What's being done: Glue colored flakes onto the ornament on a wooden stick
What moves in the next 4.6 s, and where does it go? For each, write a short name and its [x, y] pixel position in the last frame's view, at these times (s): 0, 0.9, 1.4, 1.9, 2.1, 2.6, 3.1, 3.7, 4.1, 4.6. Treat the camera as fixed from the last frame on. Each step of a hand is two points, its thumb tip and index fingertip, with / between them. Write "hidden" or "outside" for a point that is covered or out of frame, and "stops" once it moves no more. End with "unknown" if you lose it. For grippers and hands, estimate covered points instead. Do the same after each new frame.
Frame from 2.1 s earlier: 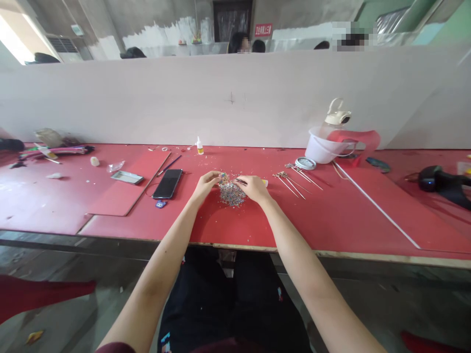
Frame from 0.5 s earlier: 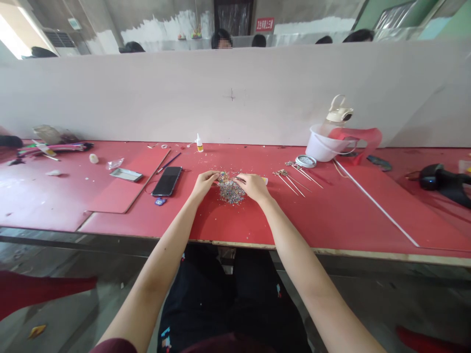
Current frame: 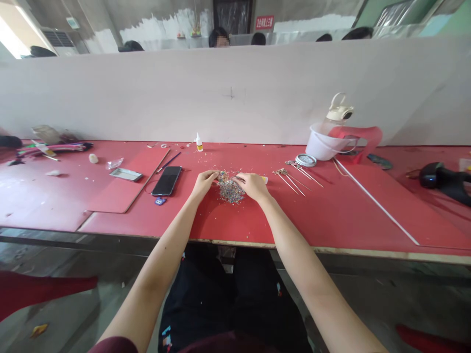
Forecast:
left hand: [219, 173]/[221, 174] [222, 175]/[223, 176] [227, 183]/[226, 168] [228, 185]/[225, 175] [221, 173]/[225, 177] [221, 176]/[224, 173] [225, 180]/[228, 178] [228, 181]/[229, 183] [228, 183]/[230, 185] [216, 170]/[217, 172]

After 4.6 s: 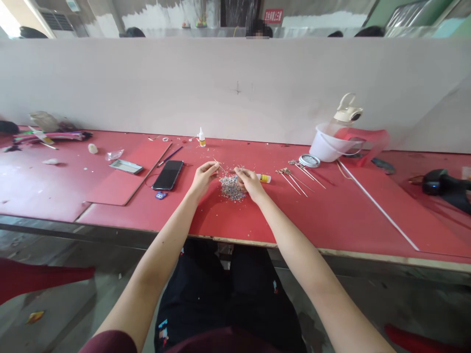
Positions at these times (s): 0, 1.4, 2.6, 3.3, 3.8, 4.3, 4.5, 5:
thin stick with gold filigree ornament: [225, 174] [232, 170] [231, 189] [232, 187] stops
left hand: [219, 166]/[220, 168] [227, 189]/[238, 168] [233, 183]/[232, 190] [233, 185]/[234, 189] [233, 186]/[234, 188] stops
right hand: [237, 168]/[231, 174] [248, 165]/[255, 174] [238, 168]/[243, 178] [237, 169]/[244, 178] [238, 168]/[244, 177] [239, 167]/[241, 177] [239, 166]/[238, 174] [241, 166]/[237, 173]

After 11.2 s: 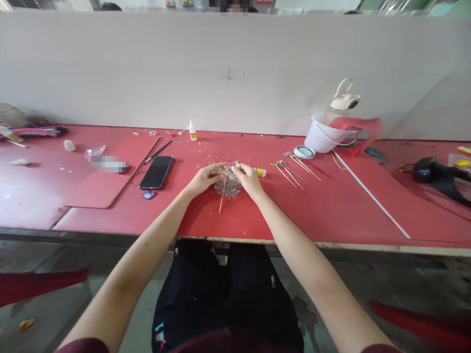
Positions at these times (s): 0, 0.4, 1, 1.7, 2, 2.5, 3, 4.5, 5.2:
left hand: [225, 176]/[227, 164] [224, 179]/[226, 168] [221, 176]/[222, 167] [222, 175]/[223, 166] [220, 173]/[223, 165] [220, 174]/[223, 165] [221, 174]/[223, 165] [229, 182]/[233, 172] [230, 182]/[234, 172]

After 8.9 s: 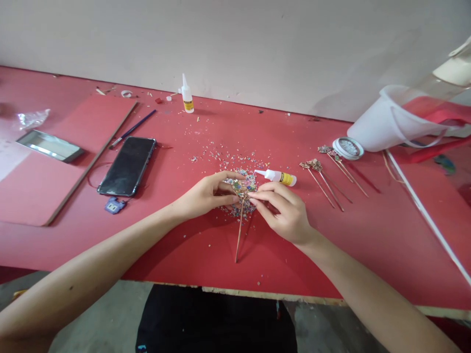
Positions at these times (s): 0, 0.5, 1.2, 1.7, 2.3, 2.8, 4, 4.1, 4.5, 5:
left hand: [240, 200]/[246, 181] [240, 199]/[247, 180] [242, 193]/[241, 192] [241, 190]/[237, 192] [242, 192]/[239, 192] [240, 198]/[244, 181] [237, 191]/[243, 181] [238, 192]/[244, 180] [238, 193]/[245, 180] [236, 189]/[246, 180]

